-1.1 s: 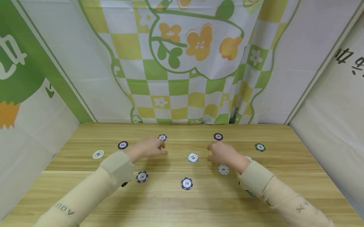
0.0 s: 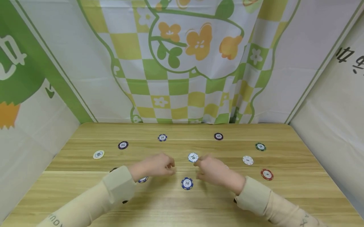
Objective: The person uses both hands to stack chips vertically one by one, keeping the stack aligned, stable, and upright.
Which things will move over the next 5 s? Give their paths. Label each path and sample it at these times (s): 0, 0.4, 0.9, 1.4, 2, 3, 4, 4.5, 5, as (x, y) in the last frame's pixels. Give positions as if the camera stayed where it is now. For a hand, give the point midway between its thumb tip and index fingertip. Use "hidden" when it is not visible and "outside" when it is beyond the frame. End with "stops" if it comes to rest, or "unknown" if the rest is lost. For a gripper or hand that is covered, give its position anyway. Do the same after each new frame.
dark blue poker chip marked 10: (187, 183) (187, 183) (187, 183) (187, 183) (188, 184) (192, 191) stops
left hand: (170, 168) (173, 174) (178, 178) (180, 182) (180, 183) (185, 190) (186, 192) stops
right hand: (191, 169) (186, 173) (185, 177) (185, 181) (187, 183) (190, 189) (198, 190) (213, 182) (225, 181)

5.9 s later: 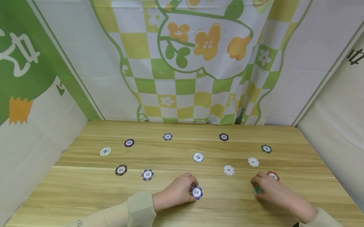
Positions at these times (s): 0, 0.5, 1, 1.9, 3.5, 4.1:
teal poker chip: (258, 190) (258, 191) (255, 190) (250, 195) (216, 194) (206, 193)
right hand: (245, 188) (248, 190) (244, 189) (240, 188) (212, 188) (203, 187)

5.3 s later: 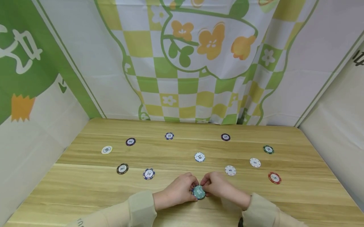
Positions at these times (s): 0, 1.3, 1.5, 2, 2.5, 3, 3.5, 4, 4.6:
white poker chip marked 5: (230, 170) (230, 170) (230, 170) (230, 170) (230, 170) (229, 171) (230, 174) (227, 177) (220, 178)
right hand: (197, 186) (203, 179) (209, 175) (218, 171) (222, 169) (222, 169) (222, 171) (221, 171) (215, 173)

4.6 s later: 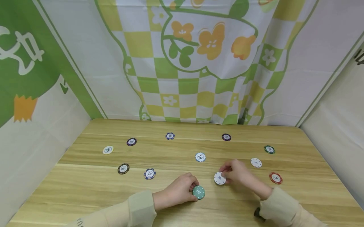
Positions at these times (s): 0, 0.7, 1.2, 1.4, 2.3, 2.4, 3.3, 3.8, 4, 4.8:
white poker chip marked 5: (220, 178) (211, 180) (205, 184) (203, 187) (199, 191) stops
right hand: (215, 173) (207, 175) (201, 179) (200, 182) (197, 186) (196, 186) (197, 185) (198, 181) (202, 180) (221, 165)

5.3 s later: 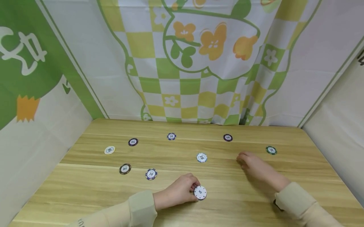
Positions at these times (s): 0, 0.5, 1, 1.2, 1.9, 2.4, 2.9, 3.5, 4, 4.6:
white poker chip marked 5: (258, 163) (257, 163) (257, 163) (256, 163) (256, 168) (250, 175) (244, 177) (233, 180) (226, 181) (217, 182)
right hand: (233, 161) (241, 160) (247, 161) (247, 162) (246, 163) (241, 168) (236, 169) (226, 173) (220, 176) (212, 177)

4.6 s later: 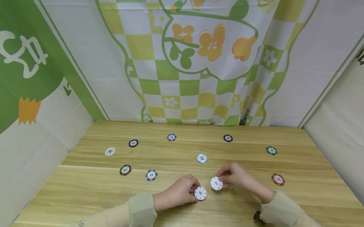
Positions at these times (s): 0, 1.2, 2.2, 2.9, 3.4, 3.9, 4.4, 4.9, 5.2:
white poker chip marked 5: (217, 183) (204, 191) (201, 192) stops
right hand: (212, 178) (200, 185) (198, 189) (197, 188) (197, 185) (207, 179) (221, 168) (232, 157) (237, 153)

